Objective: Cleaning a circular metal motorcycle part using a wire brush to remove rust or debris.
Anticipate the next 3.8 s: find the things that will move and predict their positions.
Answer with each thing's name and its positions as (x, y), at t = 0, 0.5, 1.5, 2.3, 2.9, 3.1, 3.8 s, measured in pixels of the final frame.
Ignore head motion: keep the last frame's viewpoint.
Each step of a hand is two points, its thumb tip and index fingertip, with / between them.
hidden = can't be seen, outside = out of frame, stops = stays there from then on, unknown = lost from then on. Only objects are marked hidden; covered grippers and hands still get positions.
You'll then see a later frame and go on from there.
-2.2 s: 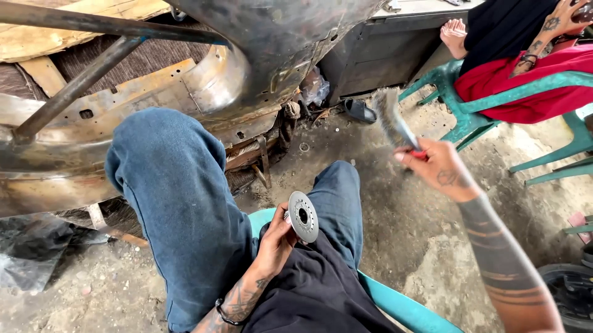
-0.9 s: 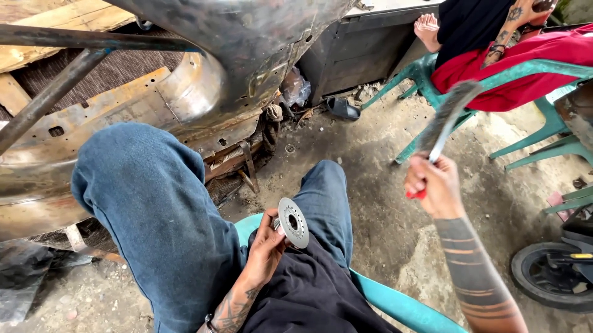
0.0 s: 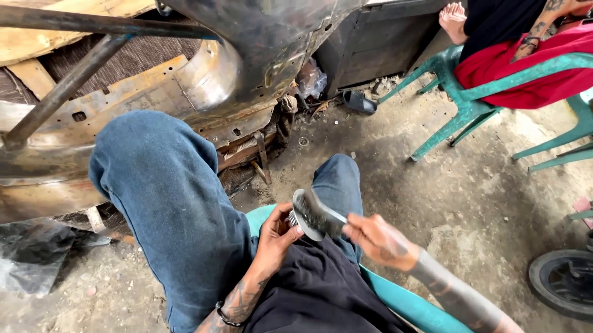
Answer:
wire brush with red handle: (331, 216) (323, 215) (328, 203) (324, 215) (328, 207) (321, 224) (323, 219)
right hand: (347, 229)/(356, 243) (341, 221)/(354, 236) (344, 218)/(358, 224) (340, 229)/(353, 240) (344, 220)/(358, 229) (340, 227)/(353, 236) (338, 229)/(352, 238)

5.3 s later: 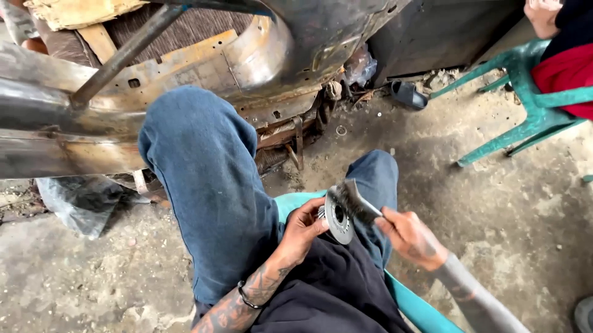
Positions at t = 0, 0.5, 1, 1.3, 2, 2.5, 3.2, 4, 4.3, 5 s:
wire brush with red handle: (361, 203) (359, 201) (360, 203) (356, 212) (363, 199) (361, 197) (362, 194) (362, 194) (364, 201) (372, 196)
left hand: (328, 220)/(333, 198) (325, 218)/(330, 197) (329, 220)/(336, 200) (328, 221)/(333, 200) (332, 223)/(339, 201) (329, 218)/(335, 203) (330, 216)/(337, 200) (330, 220)/(337, 201) (332, 222)/(337, 196) (341, 230)/(344, 198)
right hand: (377, 222)/(391, 232) (372, 221)/(385, 231) (375, 223)/(386, 234) (372, 232)/(379, 246) (373, 218)/(386, 235) (375, 221)/(385, 236) (380, 213)/(386, 228) (374, 214)/(388, 227) (379, 223)/(381, 237) (383, 216)/(392, 229)

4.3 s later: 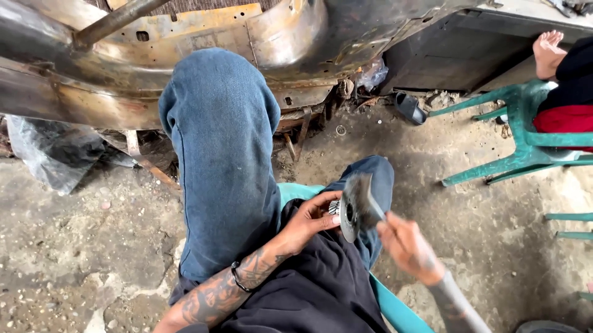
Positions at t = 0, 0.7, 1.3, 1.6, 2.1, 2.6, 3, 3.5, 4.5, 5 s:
circular metal gear with disc flange: (347, 215) (353, 220) (349, 218) (349, 217) (350, 215) (350, 218) (350, 212) (350, 212) (340, 207) (323, 200)
wire brush with red handle: (370, 203) (379, 200) (375, 204) (371, 206) (377, 196) (376, 197) (367, 224) (368, 224) (355, 222) (430, 201)
left hand: (341, 219)/(347, 194) (347, 228)/(353, 197) (342, 223)/(347, 197) (342, 225)/(347, 197) (342, 228)/(347, 196) (344, 231)/(349, 197) (342, 225)/(346, 197) (342, 225)/(348, 196) (332, 216)/(335, 188) (310, 190)/(319, 206)
right hand: (381, 227)/(381, 241) (387, 221)/(394, 235) (387, 225)/(390, 238) (383, 227)/(385, 240) (387, 217)/(390, 229) (383, 218)/(381, 230) (375, 240)/(386, 252) (374, 240)/(382, 251) (367, 237)/(377, 243) (435, 212)/(424, 223)

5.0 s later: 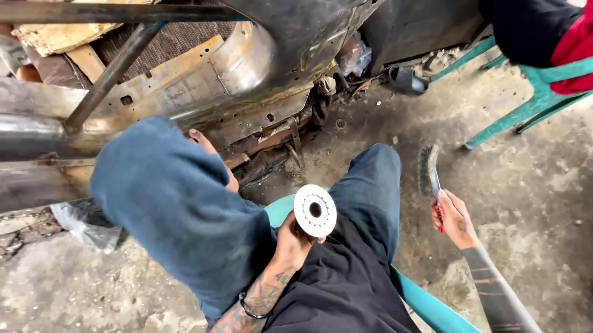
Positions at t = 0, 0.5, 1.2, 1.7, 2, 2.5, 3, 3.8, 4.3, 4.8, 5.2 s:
circular metal gear with disc flange: (315, 211) (315, 224) (316, 225) (327, 230) (335, 222) (328, 219) (331, 220) (329, 215) (328, 215) (331, 217) (333, 217)
wire brush with red handle: (433, 180) (448, 175) (375, 211) (344, 232) (343, 243) (349, 220) (344, 226) (342, 228) (338, 235) (340, 240) (351, 209)
left hand: (300, 204)/(312, 218) (293, 219)/(305, 216) (301, 228)/(312, 225) (312, 224)/(322, 219) (338, 241)/(325, 228) (306, 215)/(313, 214) (313, 217)/(314, 224) (307, 210)/(325, 206) (316, 214)/(318, 211) (307, 211)/(321, 215) (310, 209)/(327, 213)
right hand: (441, 191)/(433, 205) (453, 190)/(442, 198) (398, 223)/(399, 215) (370, 233)/(387, 240) (368, 241)/(381, 252) (381, 227)/(403, 241) (372, 233)/(373, 241) (377, 234)/(370, 238) (365, 237)/(377, 249) (364, 243)/(380, 250) (377, 220)/(389, 233)

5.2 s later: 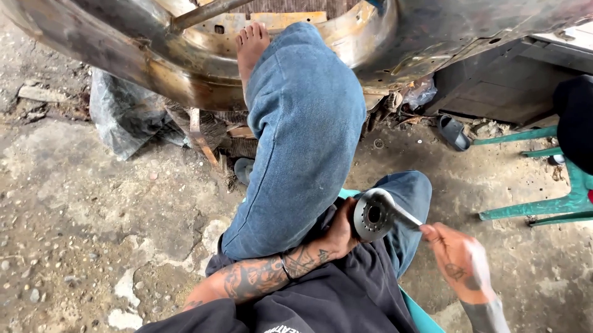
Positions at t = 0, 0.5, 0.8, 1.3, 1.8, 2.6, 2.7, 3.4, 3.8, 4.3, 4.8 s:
circular metal gear with disc flange: (373, 215) (377, 219) (382, 217) (382, 212) (395, 221) (393, 218) (390, 215) (389, 213) (398, 229) (400, 226) (398, 223)
wire brush with red handle: (400, 213) (401, 214) (414, 203) (413, 210) (429, 225) (422, 211) (410, 231) (407, 233) (414, 237) (408, 252) (408, 249)
left hand: (354, 199)/(369, 209) (360, 204)/(376, 214) (368, 203)/(382, 213) (370, 208)/(379, 202) (387, 233)/(397, 204) (381, 224)/(388, 200) (381, 224)/(387, 199) (379, 226)/(384, 198) (386, 233)/(398, 212) (386, 235)/(395, 209) (384, 230)/(393, 208)
right hand: (425, 232)/(428, 248) (431, 237)/(415, 239) (437, 222)/(435, 233) (433, 227)/(428, 235) (441, 228)/(430, 258) (445, 227)/(442, 251) (434, 248)/(426, 268) (442, 243)/(438, 262) (442, 247)/(431, 264) (435, 256)/(435, 275) (433, 255)/(437, 272)

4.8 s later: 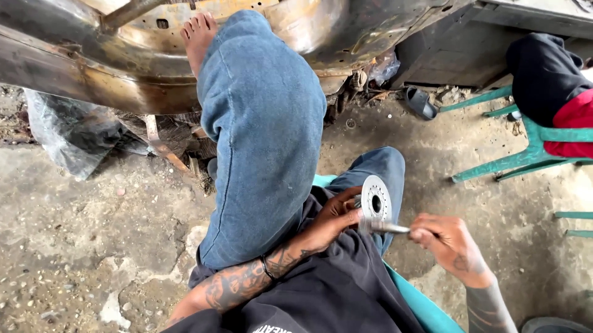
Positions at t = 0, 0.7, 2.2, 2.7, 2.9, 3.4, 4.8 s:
wire brush with red handle: (387, 228) (401, 199) (385, 229) (388, 216) (395, 197) (396, 201) (392, 201)
left hand: (362, 213)/(368, 189) (370, 224)/(373, 195) (357, 215)/(362, 191) (360, 215)/(369, 194) (361, 214)/(371, 193) (362, 215)/(372, 194) (355, 208)/(364, 189)
right hand: (411, 230)/(417, 245) (428, 211)/(421, 227) (412, 234)/(409, 248) (418, 227)/(413, 243) (424, 212)/(421, 226) (422, 214)/(420, 223) (421, 215)/(426, 232)

